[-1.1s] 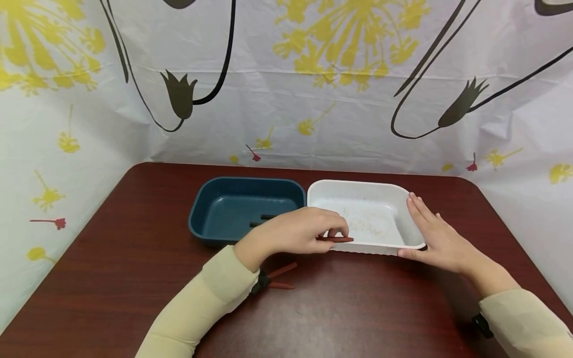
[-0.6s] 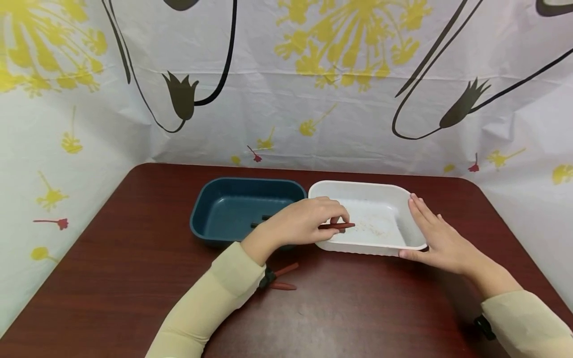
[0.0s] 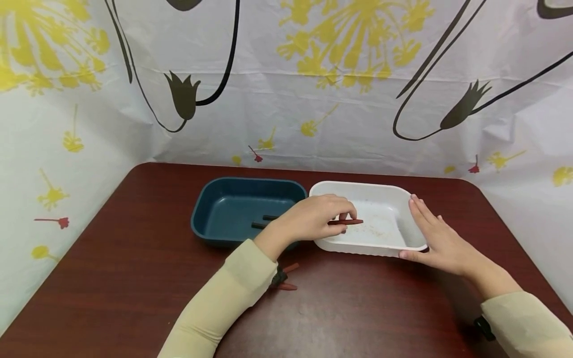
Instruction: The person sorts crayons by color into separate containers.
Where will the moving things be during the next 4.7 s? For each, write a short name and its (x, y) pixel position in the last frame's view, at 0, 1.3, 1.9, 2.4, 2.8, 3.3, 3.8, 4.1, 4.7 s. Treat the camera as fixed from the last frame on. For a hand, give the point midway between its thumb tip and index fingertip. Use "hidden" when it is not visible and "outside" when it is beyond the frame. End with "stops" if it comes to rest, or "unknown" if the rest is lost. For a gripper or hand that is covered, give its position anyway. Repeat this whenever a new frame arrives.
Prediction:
red crayon: (345, 222) (331, 229) stops
left hand: (356, 225) (346, 231) (338, 232) (335, 235) (331, 239) (327, 244) (323, 252) (322, 258) (311, 268)

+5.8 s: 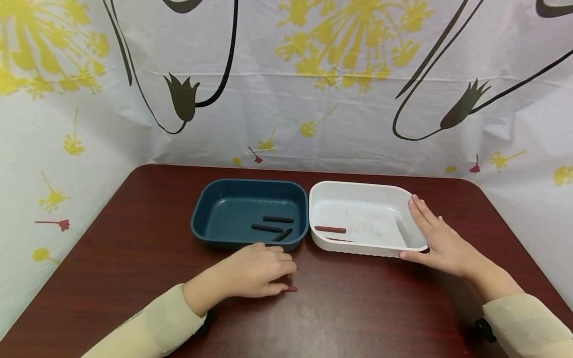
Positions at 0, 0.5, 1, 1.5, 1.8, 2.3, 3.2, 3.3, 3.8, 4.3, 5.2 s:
red crayon: hidden hidden hidden (283, 272) (284, 271) (284, 271) (288, 272) (289, 272) (292, 271) (298, 269) (314, 252)
left hand: (296, 283) (294, 284) (293, 284) (291, 278) (289, 275) (291, 274) (293, 275) (294, 276) (295, 275) (302, 272) (317, 254)

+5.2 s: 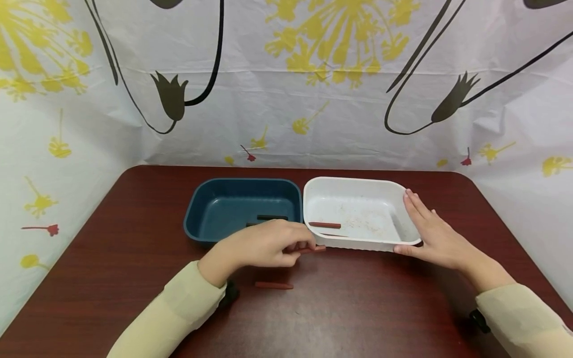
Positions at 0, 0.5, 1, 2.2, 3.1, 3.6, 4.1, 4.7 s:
red crayon: (308, 250) (317, 235) (327, 222) (328, 230) stops
left hand: (312, 251) (320, 238) (330, 224) (326, 219) (317, 229) (310, 238) (299, 254) (290, 272)

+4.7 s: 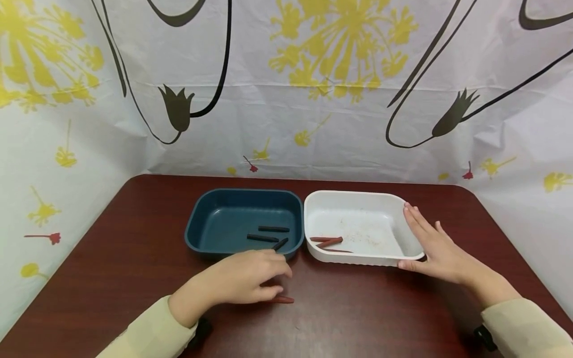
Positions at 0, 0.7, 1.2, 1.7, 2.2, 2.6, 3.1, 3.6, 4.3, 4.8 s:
red crayon: (280, 299) (280, 299) (279, 297) (280, 298) (280, 295) (280, 288) (284, 284) (289, 278) (301, 257) (312, 242)
left hand: (291, 284) (286, 300) (287, 304) (280, 301) (282, 298) (285, 292) (288, 288) (295, 282) (307, 260) (315, 244)

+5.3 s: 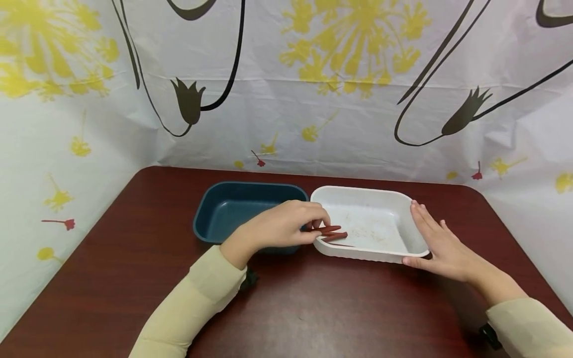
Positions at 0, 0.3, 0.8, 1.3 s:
red crayon: (325, 229) (328, 224) (338, 218) (339, 208)
left hand: (328, 231) (334, 228) (343, 221) (342, 212)

